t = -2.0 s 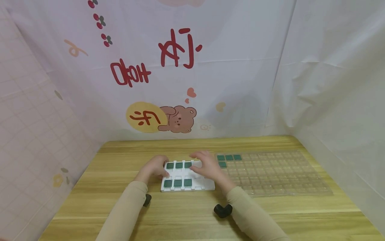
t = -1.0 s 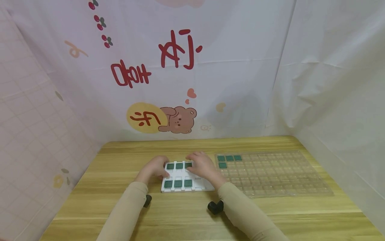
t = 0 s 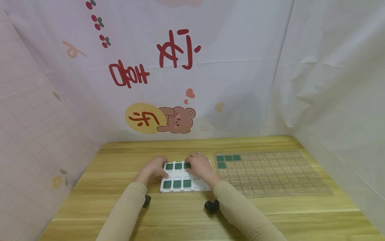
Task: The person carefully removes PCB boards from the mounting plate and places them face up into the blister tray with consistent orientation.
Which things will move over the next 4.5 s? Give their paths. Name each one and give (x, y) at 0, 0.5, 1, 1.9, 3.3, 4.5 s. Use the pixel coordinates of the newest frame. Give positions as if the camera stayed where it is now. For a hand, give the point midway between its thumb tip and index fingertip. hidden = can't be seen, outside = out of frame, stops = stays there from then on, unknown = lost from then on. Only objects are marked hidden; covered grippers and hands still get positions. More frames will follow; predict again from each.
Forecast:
small green square PCB: (187, 165) (187, 165) (187, 165) (187, 165) (190, 156) (204, 151)
right hand: (186, 167) (186, 168) (186, 168) (187, 167) (188, 158) (203, 153)

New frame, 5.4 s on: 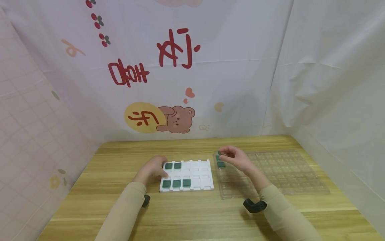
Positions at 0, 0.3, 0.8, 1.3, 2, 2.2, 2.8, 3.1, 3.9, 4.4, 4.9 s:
small green square PCB: (221, 153) (224, 155) (228, 156) (230, 160) (230, 162) stops
right hand: (221, 156) (224, 157) (229, 158) (230, 162) (231, 164) (231, 164) (230, 164) (230, 164) (230, 163) (230, 162) (224, 159)

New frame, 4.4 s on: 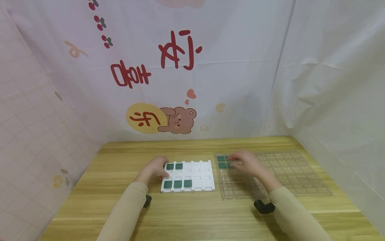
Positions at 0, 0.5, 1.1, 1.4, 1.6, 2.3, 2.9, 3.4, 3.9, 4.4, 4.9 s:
right hand: (231, 163) (225, 160) (214, 161) (204, 166) (199, 170) (189, 178) (187, 183) stops

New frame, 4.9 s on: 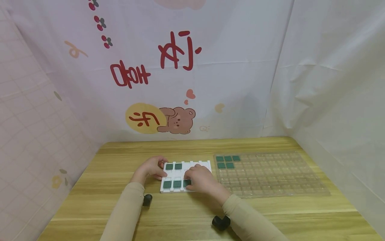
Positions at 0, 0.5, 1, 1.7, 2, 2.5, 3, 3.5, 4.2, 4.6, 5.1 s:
small green square PCB: (187, 183) (187, 183) (187, 183) (187, 183) (187, 183) (188, 180) (190, 177) (196, 172) (209, 168) (218, 168) (229, 165)
right hand: (186, 185) (187, 185) (187, 185) (188, 185) (187, 185) (188, 182) (190, 179) (195, 175) (209, 172) (218, 170) (229, 166)

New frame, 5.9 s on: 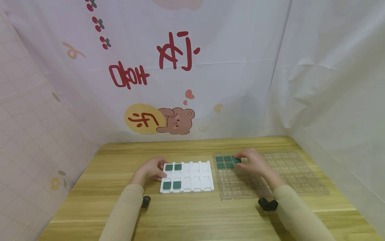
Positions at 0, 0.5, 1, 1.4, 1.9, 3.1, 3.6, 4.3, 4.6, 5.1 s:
right hand: (238, 162) (239, 164) (239, 166) (239, 166) (239, 166) (233, 161) (219, 160) (201, 165) (194, 168) (188, 168)

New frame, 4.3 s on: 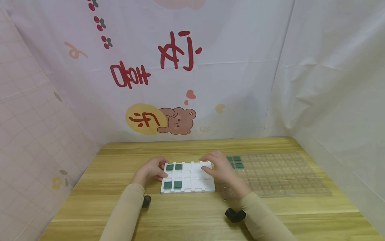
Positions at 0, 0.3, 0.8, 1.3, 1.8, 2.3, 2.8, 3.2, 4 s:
right hand: (202, 165) (195, 168) (189, 168) (183, 167) (180, 167) stops

